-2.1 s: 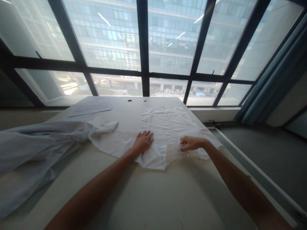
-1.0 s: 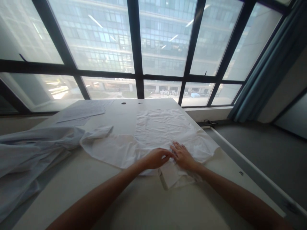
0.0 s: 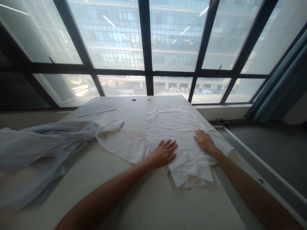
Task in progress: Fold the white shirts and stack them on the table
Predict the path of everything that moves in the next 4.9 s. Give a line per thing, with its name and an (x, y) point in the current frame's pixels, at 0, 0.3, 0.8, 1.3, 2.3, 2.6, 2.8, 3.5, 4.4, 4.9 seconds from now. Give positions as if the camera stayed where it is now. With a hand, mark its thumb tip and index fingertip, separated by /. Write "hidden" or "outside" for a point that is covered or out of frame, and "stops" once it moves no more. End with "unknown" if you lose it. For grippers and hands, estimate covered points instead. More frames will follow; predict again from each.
right hand: (195, 137)/(196, 131) (195, 137)/(195, 132) (196, 137)/(195, 132) (196, 137)/(195, 132) (196, 137)/(196, 132) (193, 139)/(192, 132) (200, 136)/(200, 131) (186, 143)/(183, 136) (190, 140)/(189, 134) (190, 140)/(189, 134)

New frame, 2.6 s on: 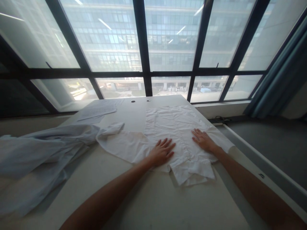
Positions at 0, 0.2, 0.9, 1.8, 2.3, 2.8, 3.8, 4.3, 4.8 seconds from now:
white long-sleeved shirt: (175, 135) (174, 135) (175, 135) (174, 135) (175, 135) (174, 135) (174, 144) stops
right hand: (194, 137)/(192, 131) (200, 134)/(200, 129) (186, 141)/(184, 134) (191, 138)/(189, 133) (190, 139)/(189, 133) (191, 139)/(189, 133) (191, 148)/(190, 139) (192, 147)/(190, 139) (173, 137)/(169, 131)

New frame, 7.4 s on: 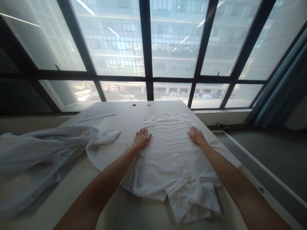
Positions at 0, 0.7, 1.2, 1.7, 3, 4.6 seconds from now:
white long-sleeved shirt: (175, 153) (172, 159) (173, 162) (172, 161) (171, 162) (169, 142)
left hand: (150, 134)/(146, 129) (159, 138)/(158, 131) (157, 131)/(155, 126) (166, 127)/(165, 123) (151, 120)/(149, 117) (164, 153)/(166, 145)
right hand: (189, 132)/(190, 128) (182, 136)/(182, 130) (184, 129)/(185, 125) (173, 126)/(171, 122) (187, 119)/(188, 116) (183, 146)/(183, 139)

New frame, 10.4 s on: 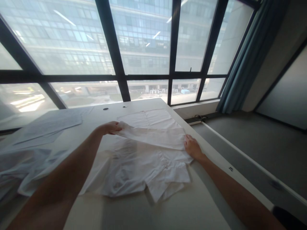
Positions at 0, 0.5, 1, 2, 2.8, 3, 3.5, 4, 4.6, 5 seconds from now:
left hand: (126, 129)/(123, 128) (124, 134)/(121, 131) (125, 128)/(125, 126) (149, 136)/(149, 130) (146, 134)/(146, 129) (146, 134)/(146, 129) (141, 133)/(141, 128) (135, 130)/(133, 126) (156, 141)/(156, 134) (156, 141)/(156, 134)
right hand: (185, 142)/(184, 136) (183, 131)/(181, 127) (179, 129)/(180, 129) (170, 136)/(172, 130) (181, 150)/(180, 141) (186, 159)/(182, 150) (194, 156)/(190, 148) (195, 156)/(190, 148) (169, 136)/(170, 130) (180, 134)/(182, 129)

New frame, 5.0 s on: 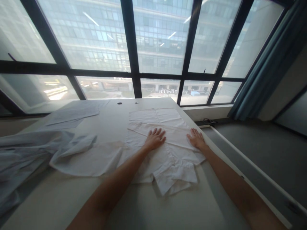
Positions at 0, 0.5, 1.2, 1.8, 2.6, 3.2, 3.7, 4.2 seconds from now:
left hand: (165, 138)/(165, 132) (146, 131)/(145, 125) (140, 129)/(137, 124) (134, 123)/(132, 121) (137, 119)/(136, 118) (146, 123)/(146, 118) (154, 127)/(152, 122) (150, 126)/(147, 122)
right hand: (188, 134)/(191, 129) (188, 135)/(191, 130) (176, 141)/(174, 135) (176, 141)/(175, 134) (176, 139)/(176, 133) (176, 140)/(176, 134) (184, 134)/(187, 128) (186, 134)/(188, 129)

